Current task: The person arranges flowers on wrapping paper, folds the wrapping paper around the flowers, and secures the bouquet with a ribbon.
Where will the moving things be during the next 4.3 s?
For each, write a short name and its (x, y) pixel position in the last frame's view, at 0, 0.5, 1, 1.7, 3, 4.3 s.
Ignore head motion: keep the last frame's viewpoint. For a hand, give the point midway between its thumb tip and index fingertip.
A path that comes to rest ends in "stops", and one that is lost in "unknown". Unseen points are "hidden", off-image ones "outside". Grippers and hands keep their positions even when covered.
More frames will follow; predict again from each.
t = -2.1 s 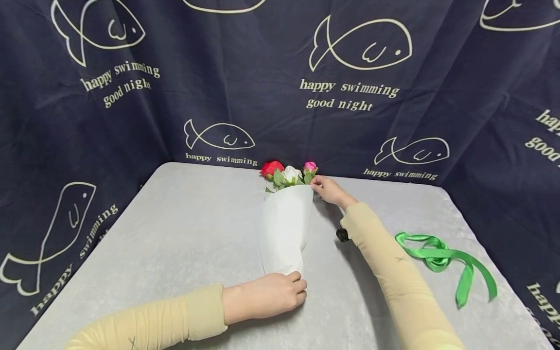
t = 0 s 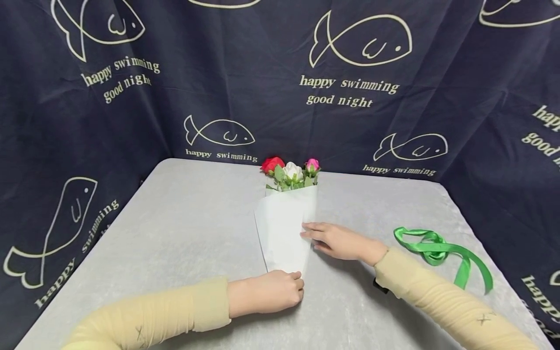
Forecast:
right hand: (314, 241) (316, 246) (313, 255) (313, 270) (320, 237) (325, 198)

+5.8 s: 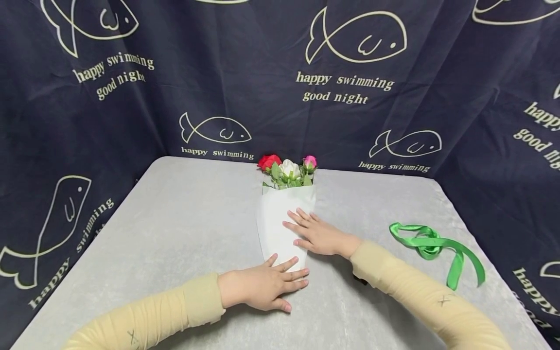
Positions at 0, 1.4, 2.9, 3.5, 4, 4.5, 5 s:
right hand: (294, 234) (310, 206) (320, 222) (318, 239) (300, 251) stops

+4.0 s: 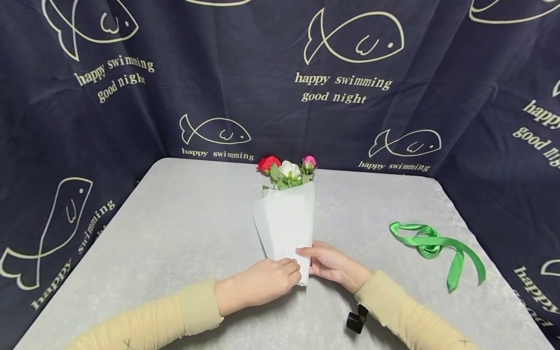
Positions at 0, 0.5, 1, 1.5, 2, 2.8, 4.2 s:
rose bouquet wrapped in white paper: (288, 221) (288, 221) (290, 221) (286, 222) (266, 219) (229, 213) (214, 221)
left hand: (299, 279) (289, 249) (272, 221) (274, 222) (256, 221) (220, 217) (204, 227)
right hand: (300, 251) (299, 252) (300, 253) (294, 256) (274, 255) (234, 247) (229, 246)

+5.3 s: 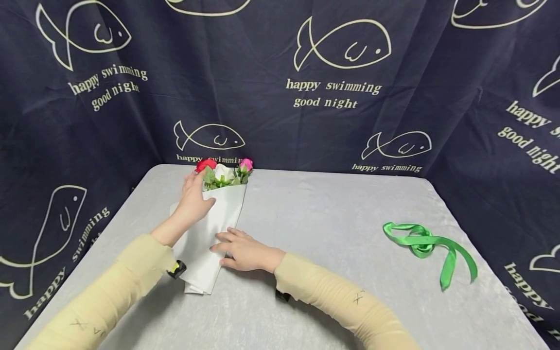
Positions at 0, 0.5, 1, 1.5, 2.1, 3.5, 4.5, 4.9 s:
green satin ribbon: (425, 240) (425, 240) (425, 240) (425, 240) (425, 240) (417, 240) (410, 242) (376, 233)
left hand: (213, 184) (264, 166) (242, 216) (232, 236) (233, 240) (233, 243) (236, 238) (235, 231)
right hand: (219, 258) (223, 256) (223, 258) (242, 254) (302, 225) (402, 238) (389, 211) (366, 193)

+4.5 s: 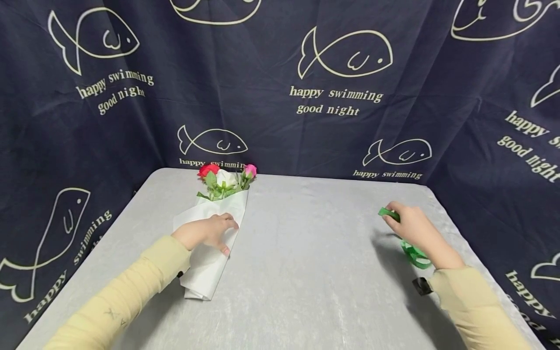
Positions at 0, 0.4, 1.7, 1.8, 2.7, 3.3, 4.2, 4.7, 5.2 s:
green satin ribbon: (413, 248) (380, 238) (336, 240) (332, 240) (317, 242) (286, 210) (277, 214) (281, 215) (283, 231)
left hand: (238, 242) (237, 235) (284, 207) (289, 208) (277, 224) (257, 225) (231, 227) (231, 229) (242, 231)
right hand: (391, 217) (369, 199) (313, 184) (307, 186) (303, 208) (328, 208) (361, 210) (380, 205) (363, 218)

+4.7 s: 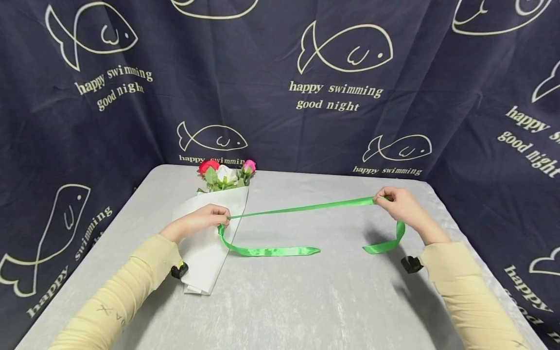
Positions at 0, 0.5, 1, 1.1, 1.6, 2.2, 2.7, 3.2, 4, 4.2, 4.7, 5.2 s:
green satin ribbon: (280, 211) (282, 227) (282, 227) (280, 226) (287, 229) (289, 229) (293, 229) (295, 229) (296, 229) stops
left hand: (231, 225) (241, 227) (244, 226) (244, 226) (245, 225) (248, 219) (249, 225) (247, 220) (249, 220) (246, 216) (251, 225) (244, 212)
right hand: (380, 202) (362, 214) (302, 215) (289, 218) (245, 234) (249, 232) (254, 229) (259, 226) (258, 228) (262, 232) (264, 239) (266, 243)

